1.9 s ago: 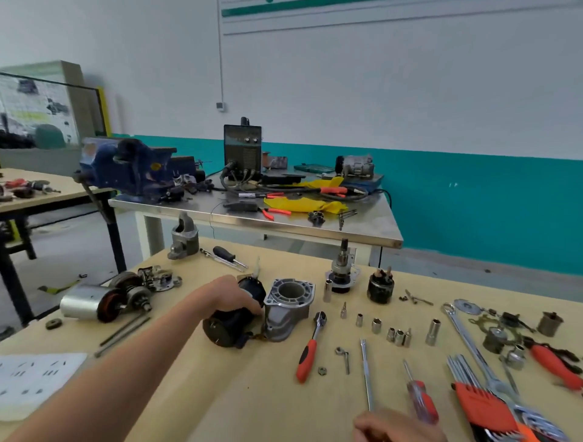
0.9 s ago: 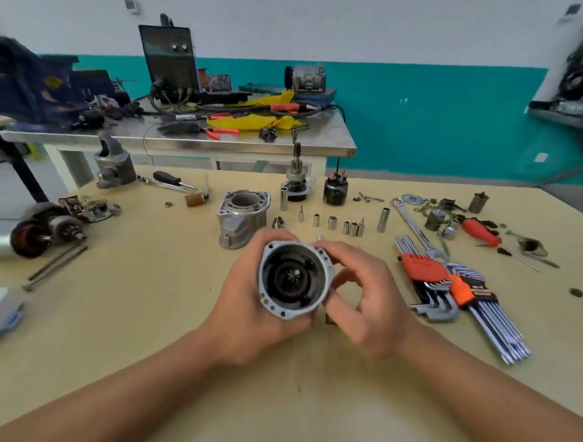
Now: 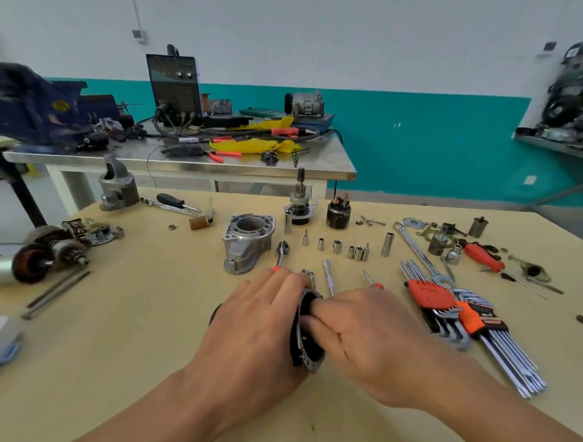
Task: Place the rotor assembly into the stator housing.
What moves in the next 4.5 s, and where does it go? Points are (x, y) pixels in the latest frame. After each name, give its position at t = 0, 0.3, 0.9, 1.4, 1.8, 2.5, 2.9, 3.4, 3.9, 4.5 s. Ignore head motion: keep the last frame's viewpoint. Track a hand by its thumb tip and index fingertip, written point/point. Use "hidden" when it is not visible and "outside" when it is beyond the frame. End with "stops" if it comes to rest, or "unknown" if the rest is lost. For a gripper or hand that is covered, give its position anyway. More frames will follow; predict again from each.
black cylindrical stator housing: (299, 333) (262, 283) (155, 265) (178, 306) (188, 315) (180, 304) (176, 298) stops
silver cast end housing: (248, 241) (248, 241) (234, 236) (321, 226) (346, 284) (387, 248) (379, 281) (363, 347) (290, 341) (306, 331)
rotor gear shaft assembly with plate: (300, 199) (300, 199) (300, 199) (300, 199) (300, 199) (301, 204) (309, 142) (251, 213) (246, 283) (269, 263)
left hand: (315, 344)/(314, 302) (280, 326)/(273, 260) (188, 265)/(163, 231) (220, 302)/(207, 272) (238, 315)/(220, 286) (314, 202)/(296, 199) (320, 118)/(312, 124) (249, 183)/(256, 186) (260, 255)/(257, 258) (277, 232)/(279, 232)
right hand: (296, 314)/(322, 334) (343, 254)/(350, 289) (245, 245)/(253, 233) (345, 207)/(304, 216) (353, 255)/(330, 279) (404, 248)/(373, 267) (389, 272)/(375, 293) (357, 333)/(366, 339) (286, 362)/(306, 346) (305, 362)/(325, 353)

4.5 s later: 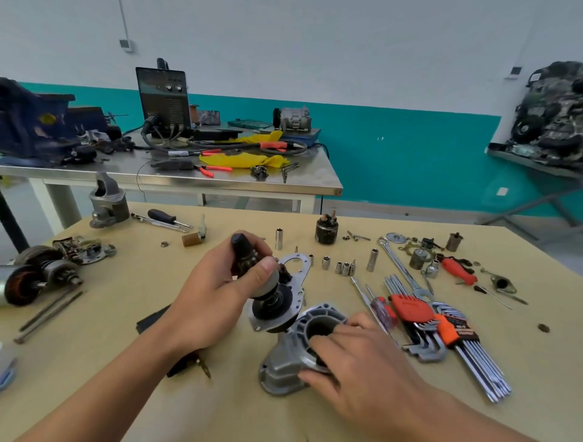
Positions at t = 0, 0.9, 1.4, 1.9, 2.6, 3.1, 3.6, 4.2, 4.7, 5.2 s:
silver cast end housing: (301, 351) (302, 356) (302, 356) (302, 356) (302, 356) (302, 356) (302, 356) (302, 356) (319, 256) (233, 264)
rotor gear shaft assembly with plate: (266, 287) (266, 257) (314, 251) (345, 291) (350, 307) hidden hidden (360, 304) (415, 264) (360, 300)
black solenoid: (326, 229) (323, 231) (345, 253) (405, 313) (408, 339) hidden hidden (432, 326) (472, 304) (426, 325)
left hand: (273, 259)/(274, 258) (247, 229)/(257, 234) (298, 212)/(301, 218) (350, 247)/(353, 244) (369, 257)/(358, 253) unknown
right hand: (299, 378)/(316, 368) (314, 239)/(321, 226) unknown

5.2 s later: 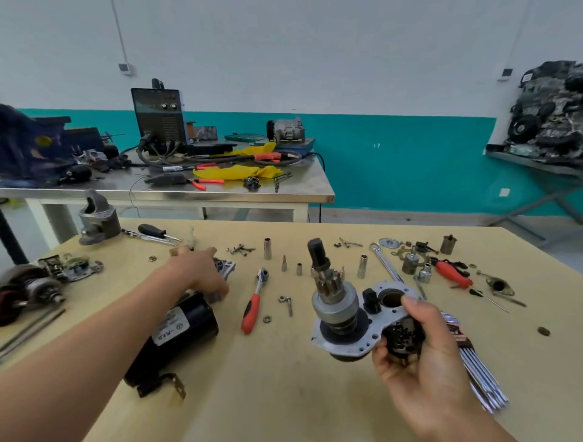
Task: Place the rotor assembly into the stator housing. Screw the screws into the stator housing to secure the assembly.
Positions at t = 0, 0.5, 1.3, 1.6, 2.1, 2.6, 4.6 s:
silver cast end housing: (217, 275) (204, 274) stops
rotor gear shaft assembly with plate: (337, 308) (324, 323) (321, 326) (312, 328) (299, 365) (293, 389) hidden
black solenoid: (403, 332) (388, 338) (385, 341) (378, 345) (373, 357) (369, 366) hidden
small dark screw: hidden hidden (239, 247) (270, 211) (336, 302) hidden hidden
left hand: (229, 294)/(212, 252) (231, 239)/(240, 236) (235, 249)/(238, 246) (267, 214)/(280, 206) (332, 314)/(341, 284) (321, 301)/(324, 282) unknown
right hand: (398, 300)/(391, 304) (378, 312)/(349, 329) (374, 323)/(342, 326) (368, 327)/(352, 328) (362, 345)/(331, 329) (352, 350)/(327, 328) unknown

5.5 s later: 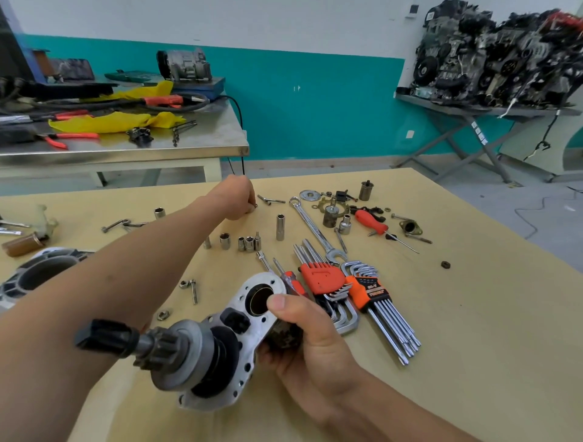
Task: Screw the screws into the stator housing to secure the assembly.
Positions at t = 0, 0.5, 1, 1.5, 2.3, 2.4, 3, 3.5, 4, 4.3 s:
rotor gear shaft assembly with plate: (187, 355) (190, 350) (190, 352) (189, 352) (190, 353) (192, 357) (186, 420) (193, 403) (189, 405) (178, 423)
black solenoid: (283, 332) (284, 329) (285, 331) (285, 331) (285, 332) (286, 334) (282, 329) (280, 318) (279, 318) (268, 322)
left hand: (252, 206)/(252, 202) (244, 206)/(243, 204) (240, 204)/(253, 200) (246, 213)/(252, 210) (241, 188)/(249, 184) (241, 197)/(252, 191) (204, 311)/(227, 314) (198, 296)/(205, 289) (211, 328)/(215, 299) (211, 326)/(215, 295)
right hand: (260, 311)/(246, 309) (265, 305)/(252, 305) (263, 308)/(247, 307) (262, 308)/(247, 307) (265, 310)/(252, 309) (266, 315)/(249, 312) (247, 360)/(246, 321) (246, 347)/(247, 305) (244, 352)/(245, 303) (254, 355)/(246, 298)

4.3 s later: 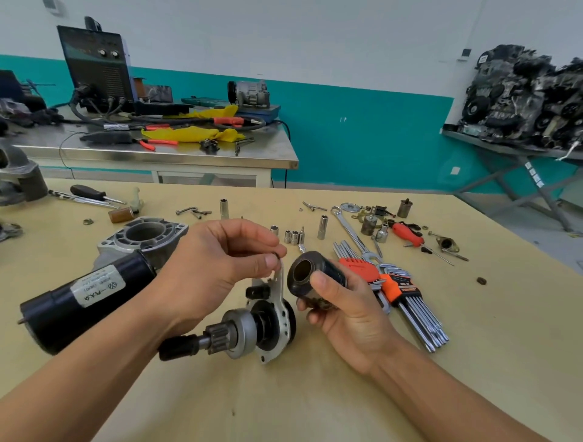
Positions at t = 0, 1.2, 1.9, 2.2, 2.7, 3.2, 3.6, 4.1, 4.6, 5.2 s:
rotor gear shaft assembly with plate: (244, 333) (258, 325) (280, 332) (274, 330) (242, 338) (245, 336) (243, 339) (243, 342) (242, 346) (240, 348)
black solenoid: (315, 278) (312, 272) (321, 272) (325, 277) (326, 297) (328, 294) (328, 296) (328, 299) (325, 301) (324, 302)
small dark screw: (278, 259) hidden hidden hidden (271, 283) (287, 291) (288, 288) hidden hidden hidden
left hand: (274, 268)/(280, 245) (272, 272)/(268, 255) (291, 278)/(292, 269) (292, 269)/(297, 262) (266, 292)/(269, 273) (283, 300)/(278, 283) (285, 301)/(279, 283) (292, 299)/(290, 292) (289, 301)/(288, 295) (287, 301)/(287, 297)
right hand: (308, 288)/(295, 265) (291, 283)/(307, 252) (285, 294)/(285, 259) (293, 299)/(291, 258) (292, 317)/(290, 269) (296, 313)/(293, 266) (293, 316)/(290, 267) (294, 317)/(291, 272) (294, 318)/(291, 277) (277, 330)/(291, 266)

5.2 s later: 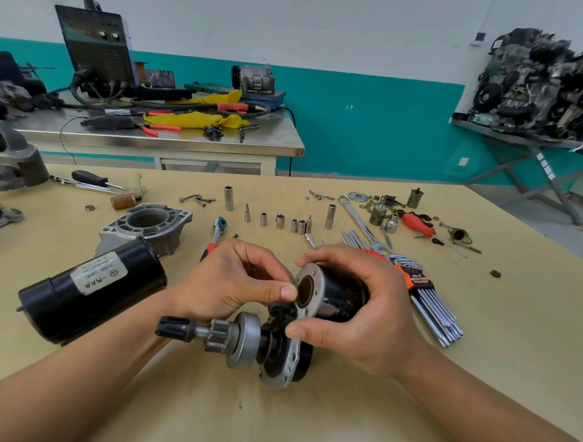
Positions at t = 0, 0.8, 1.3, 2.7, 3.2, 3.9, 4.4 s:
rotor gear shaft assembly with plate: (248, 341) (252, 349) (252, 346) (255, 348) stops
left hand: (298, 292)/(297, 287) (302, 296)/(297, 290) (288, 298)/(300, 287) (301, 295)/(302, 283) (300, 298)/(300, 286) (300, 300)/(303, 290) (289, 303)/(302, 290)
right hand: (287, 323)/(301, 255) (302, 303)/(300, 264) (303, 302)/(302, 261) (302, 292)/(295, 262) (303, 292)/(299, 265) (305, 288)/(298, 261) (306, 286)/(300, 262)

